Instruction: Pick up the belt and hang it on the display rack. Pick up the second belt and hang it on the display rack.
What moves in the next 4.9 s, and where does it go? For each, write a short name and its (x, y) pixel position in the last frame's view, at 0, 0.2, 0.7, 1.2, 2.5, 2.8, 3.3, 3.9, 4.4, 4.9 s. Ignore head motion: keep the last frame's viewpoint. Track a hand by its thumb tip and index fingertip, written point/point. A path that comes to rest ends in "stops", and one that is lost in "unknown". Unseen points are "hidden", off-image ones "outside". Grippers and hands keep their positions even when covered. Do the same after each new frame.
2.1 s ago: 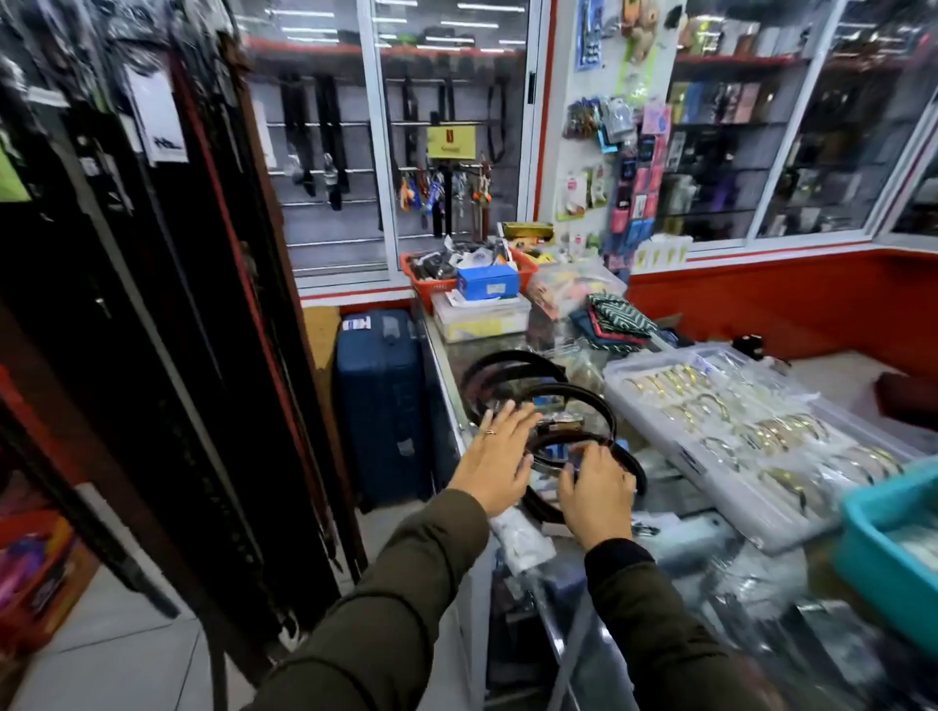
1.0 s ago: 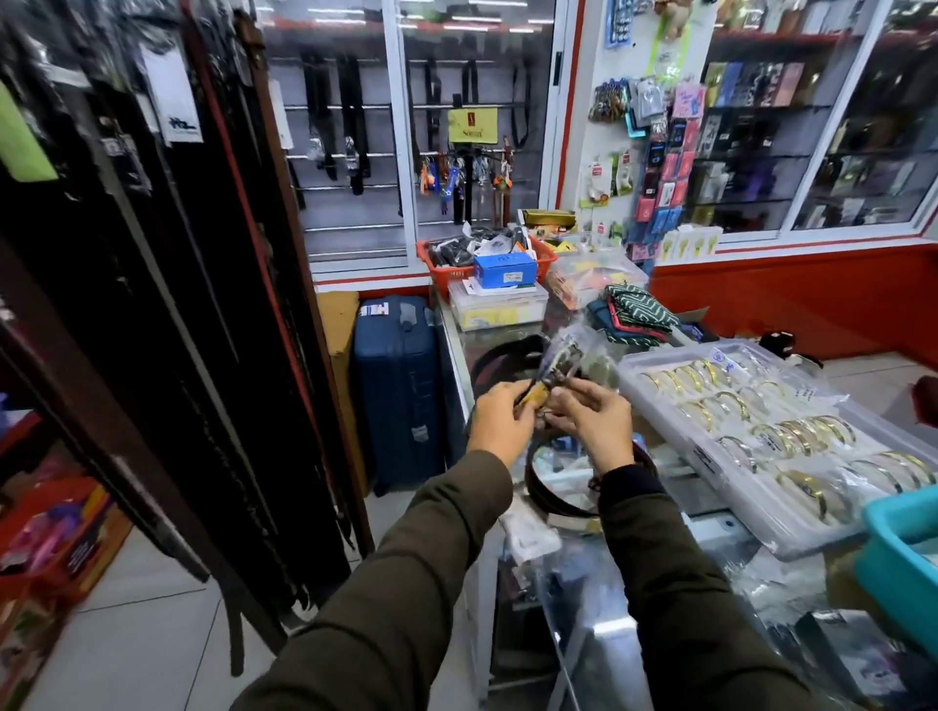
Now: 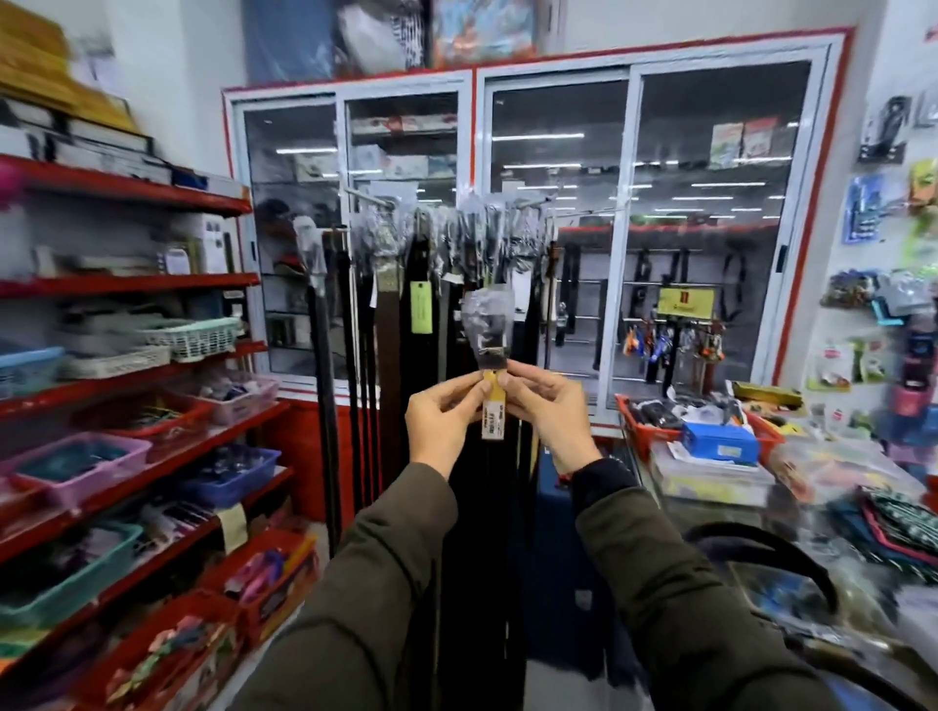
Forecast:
dark belt with wrapped buckle and yellow tag: (492, 491) (444, 446) (344, 388) (355, 384) hidden hidden hidden (366, 415) stops
dark brown belt with silver buckle and yellow tag: (857, 677) (857, 677) (857, 677) (857, 677) (857, 677) outside outside (720, 630) (551, 551) (399, 431)
left hand: (487, 386)/(487, 375) (429, 333)/(427, 325) (332, 232)/(331, 228) (345, 263)/(348, 258) (705, 634)/(706, 582) outside outside (711, 563)/(704, 556) (548, 433)/(542, 422) (392, 289)/(388, 281)
right hand: (505, 379)/(504, 365) (445, 322)/(448, 308) (355, 227)/(358, 228) (374, 261)/(375, 254) outside/(872, 690) outside outside (735, 581)/(743, 563) (571, 436)/(576, 406) (414, 290)/(423, 266)

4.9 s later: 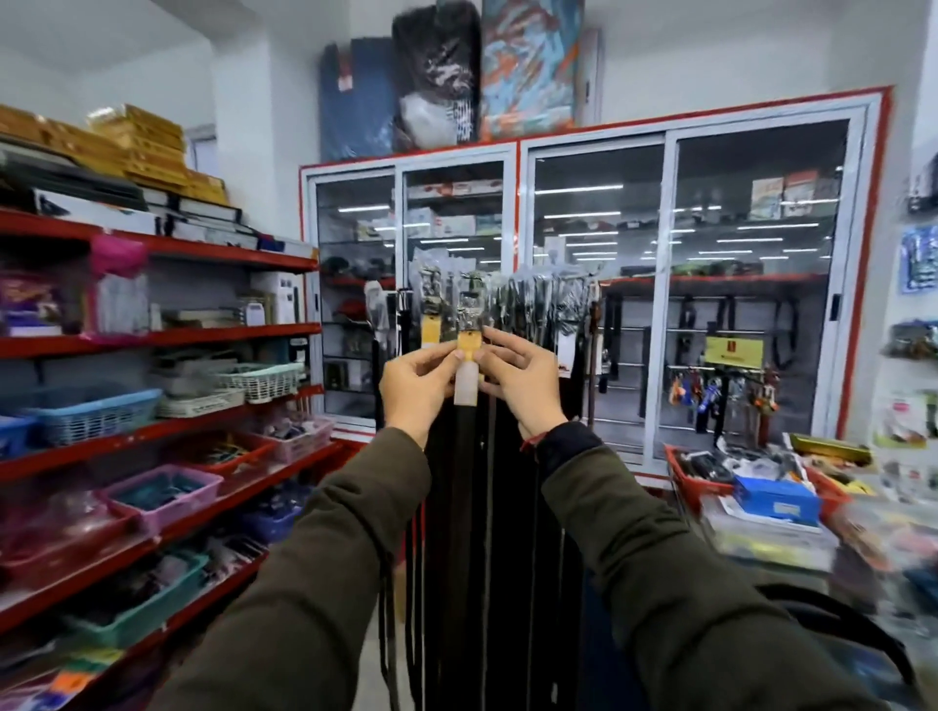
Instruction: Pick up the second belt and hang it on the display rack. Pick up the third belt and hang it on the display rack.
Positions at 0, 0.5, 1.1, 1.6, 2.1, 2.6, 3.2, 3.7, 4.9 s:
dark brown belt with silver buckle and yellow tag: (463, 476) (421, 441) (435, 411) stops
black belt with wrapped buckle and yellow tag: (835, 638) (835, 638) (835, 638) (835, 638) (835, 638) (815, 640) (785, 607) (672, 594) (597, 441)
left hand: (459, 356)/(455, 348) (412, 319)/(412, 315) (446, 402)/(438, 360) (546, 548)/(548, 505) (710, 623)/(705, 586) (829, 689)/(829, 683) (803, 614)/(799, 607) (679, 507)/(676, 495) (591, 332)/(582, 332)
right hand: (478, 357)/(484, 336) (429, 320)/(432, 309) (482, 402)/(485, 363) (581, 542)/(600, 505) (794, 684)/(845, 704) outside (826, 634)/(833, 632) (705, 511)/(703, 507) (613, 339)/(615, 324)

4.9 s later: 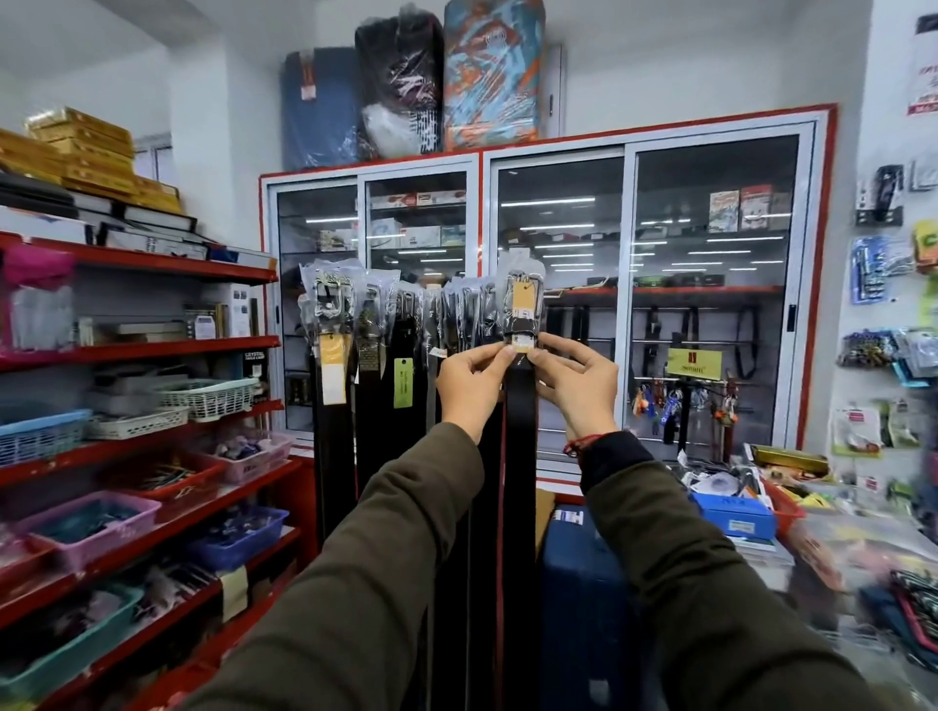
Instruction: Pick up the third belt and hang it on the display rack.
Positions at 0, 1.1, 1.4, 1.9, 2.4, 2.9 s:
black belt with wrapped buckle and yellow tag: (519, 469) (500, 441) stops
left hand: (510, 349)/(505, 348) (495, 377)/(490, 312) (492, 379)/(486, 317) (408, 340)/(406, 291) (335, 360)/(332, 310) (353, 372)/(343, 321)
right hand: (532, 357)/(537, 340) (518, 380)/(526, 330) (505, 376)/(516, 325) (437, 347)/(445, 308) (349, 363)/(356, 317) (384, 393)/(389, 346)

